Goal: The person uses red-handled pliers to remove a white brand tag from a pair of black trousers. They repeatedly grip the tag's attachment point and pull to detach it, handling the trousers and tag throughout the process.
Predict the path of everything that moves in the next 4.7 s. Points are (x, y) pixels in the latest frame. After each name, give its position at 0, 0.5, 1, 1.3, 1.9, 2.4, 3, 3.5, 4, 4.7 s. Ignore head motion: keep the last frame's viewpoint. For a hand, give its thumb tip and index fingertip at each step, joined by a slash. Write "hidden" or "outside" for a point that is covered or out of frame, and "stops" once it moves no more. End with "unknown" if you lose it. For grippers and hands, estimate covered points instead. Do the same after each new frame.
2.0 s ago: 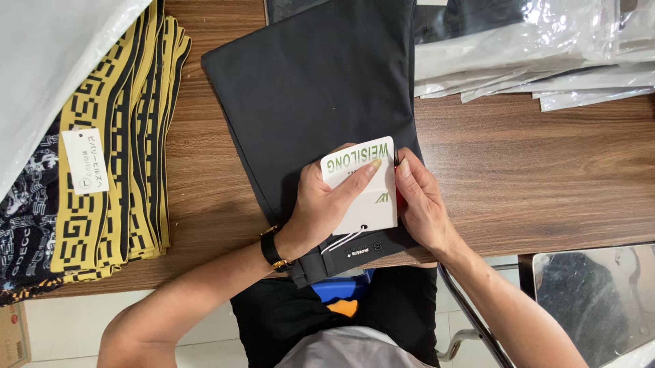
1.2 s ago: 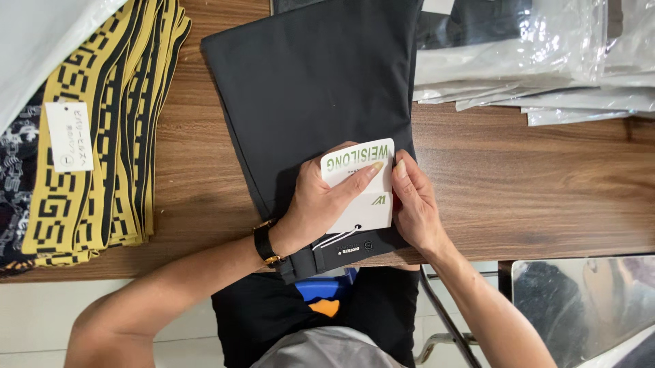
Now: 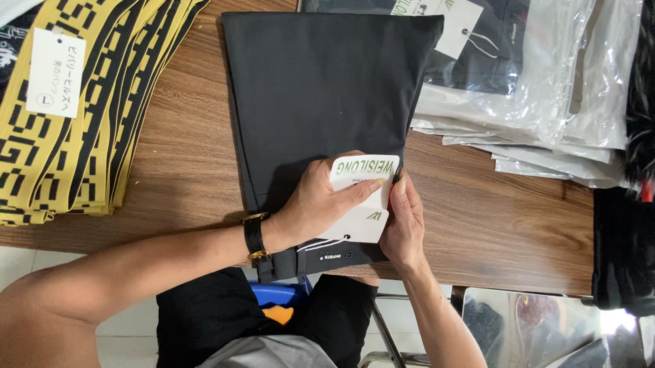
left hand: (377, 184)/(384, 172) (377, 186)/(385, 174) (378, 185)/(386, 175) (379, 185)/(389, 176) (381, 189)/(391, 169) (382, 186)/(393, 168) (382, 187)/(393, 170) (385, 185)/(390, 176) (383, 185)/(394, 169) (381, 188)/(399, 159)
right hand: (400, 186)/(382, 167) (400, 186)/(379, 181) (403, 184)/(380, 178) (402, 184)/(382, 177) (405, 183)/(383, 172) (404, 183)/(387, 161) (405, 182)/(382, 167) (409, 177)/(383, 172) (415, 173)/(389, 180) (415, 171)/(398, 187)

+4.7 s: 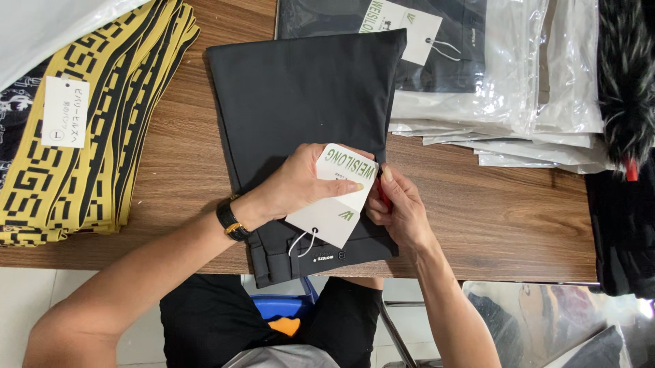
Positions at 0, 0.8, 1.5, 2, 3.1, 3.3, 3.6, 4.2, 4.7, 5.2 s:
white WEISILONG brand tag: (334, 194) (317, 187) (310, 172) (304, 170) (306, 181) (305, 193) (304, 192) (308, 192) (324, 196) (328, 198)
red-handled pliers: (381, 189) (373, 184) (386, 189) (412, 328) (403, 242) (388, 137) (345, 55) (403, 266) (395, 193) (377, 186)
left hand: (357, 188)/(371, 162) (341, 188)/(346, 175) (331, 170)/(338, 160) (328, 158)/(335, 157) (333, 174)/(341, 171) (332, 194)/(339, 186) (331, 194)/(333, 187) (334, 191)/(332, 183) (345, 187)/(349, 182) (347, 175)/(354, 177)
right hand: (391, 172)/(378, 189) (381, 174)/(374, 198) (366, 197)/(366, 198) (407, 337)/(397, 327) (389, 241)/(384, 239) (365, 134)/(366, 132) (330, 51)/(339, 45) (372, 273)/(361, 269) (408, 176)/(372, 185) (383, 167)/(367, 190)

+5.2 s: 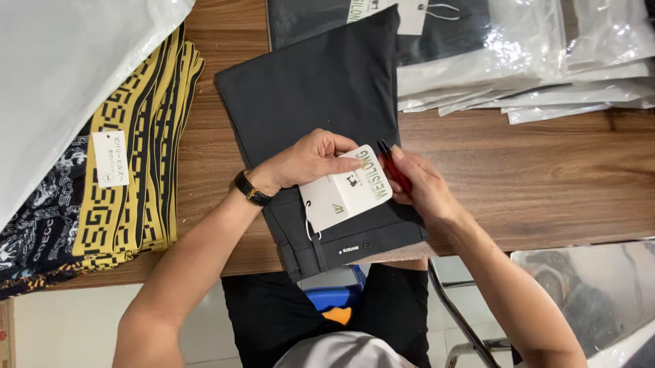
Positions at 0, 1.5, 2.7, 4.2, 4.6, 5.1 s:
white WEISILONG brand tag: (346, 189) (332, 176) (331, 176) (334, 197) (340, 204) (342, 207)
red-handled pliers: (394, 169) (393, 177) (386, 169) (375, 172) stops
left hand: (358, 164)/(370, 164) (343, 157)/(351, 149) (342, 158)/(349, 150) (351, 178)/(357, 171) (356, 183)/(362, 175) (359, 189)/(360, 183)
right hand: (396, 149)/(385, 175) (395, 163)/(379, 181) (394, 161)/(377, 183) (382, 168)/(376, 191) (382, 170)/(373, 190) (381, 172)/(371, 192)

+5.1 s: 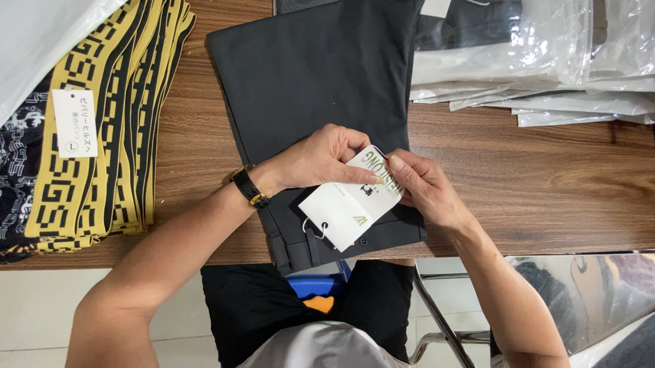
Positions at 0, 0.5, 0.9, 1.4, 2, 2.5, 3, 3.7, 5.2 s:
white WEISILONG brand tag: (352, 197) (353, 179) (349, 161) (352, 162) (353, 163) (353, 163) (352, 164) (355, 173) (352, 165)
red-handled pliers: (386, 162) (439, 149) (413, 159) (404, 151) (403, 151) (404, 150) (403, 148) (397, 154) (402, 154)
thin white paper strip: hidden (460, 119) (421, 140) (415, 145) (414, 149) (412, 151) (411, 151) (405, 156) (408, 157)
left hand: (374, 179)/(373, 172) (368, 159)/(370, 154) (364, 142)/(372, 136) (366, 139)/(372, 138) (366, 141)/(371, 139) (367, 141)/(372, 139) (366, 141)/(372, 139) (371, 152)/(376, 150) (366, 144)/(373, 138)
right hand: (396, 161)/(381, 182) (452, 131)/(419, 151) (418, 145)/(393, 155) (418, 145)/(390, 163) (415, 146)/(394, 165) (416, 145)/(402, 169) (415, 148)/(395, 168) (409, 152)/(391, 171) (412, 150)/(401, 174)

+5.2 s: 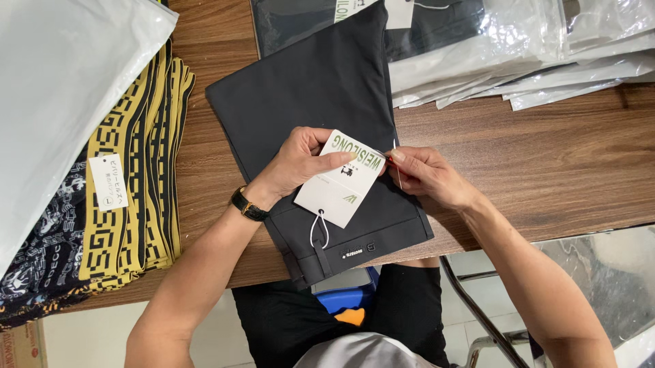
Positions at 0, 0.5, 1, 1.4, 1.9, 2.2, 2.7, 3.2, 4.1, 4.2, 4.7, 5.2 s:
white WEISILONG brand tag: (341, 178) (341, 179) (343, 186) (345, 189) (346, 191) (347, 193) (346, 192) (348, 192) (351, 202) stops
left hand: (348, 157)/(357, 150) (348, 157)/(357, 152) (352, 165)/(359, 161) (355, 169)/(360, 167) (358, 172)/(363, 171) (361, 174)/(368, 171) (360, 174)/(368, 169) (362, 175)/(370, 168) (368, 181)/(369, 176) (368, 180)/(369, 175) (369, 185)/(367, 180) (369, 187)/(368, 180)
right hand: (398, 154)/(394, 178) (397, 154)/(391, 177) (393, 157)/(393, 181) (391, 159)/(387, 182) (389, 161)/(384, 183) (388, 162)/(379, 182) (388, 161)/(382, 185) (386, 164)/(376, 182) (384, 165)/(374, 181) (384, 165)/(374, 182) (382, 167)/(377, 186) (384, 165)/(379, 186)

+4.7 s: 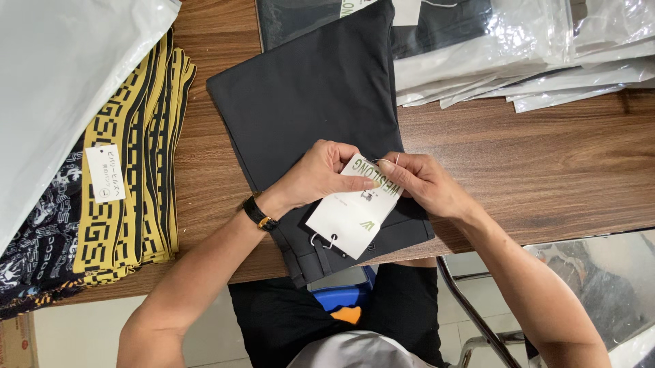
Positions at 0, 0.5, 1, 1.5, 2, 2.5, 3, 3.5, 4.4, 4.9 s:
white WEISILONG brand tag: (355, 205) (356, 205) (359, 205) (362, 206) (361, 207) (361, 210) (360, 210) (364, 209) (371, 186) hidden
red-handled pliers: hidden hidden hidden (384, 157) hidden hidden hidden hidden (481, 158) (494, 164)
thin white paper strip: (395, 165) (396, 164) (399, 163) (403, 158) (397, 164) (397, 165) hidden hidden (480, 184) (480, 184)
left hand: (372, 184)/(370, 179) (372, 186)/(371, 178) (364, 170)/(369, 172) (365, 171)/(368, 177) (366, 173)/(373, 175) (367, 174)/(371, 177) (366, 175)/(368, 179) (369, 174)/(372, 178) (404, 205)/(427, 185) unknown
right hand: (386, 165)/(379, 185) (387, 164)/(381, 185) (389, 165)/(377, 181) (395, 157)/(382, 178) (389, 166)/(376, 183) (388, 167)/(376, 184) (388, 167)/(375, 185) (392, 165)/(382, 185) (469, 172)/(481, 159) (482, 176)/(494, 164)

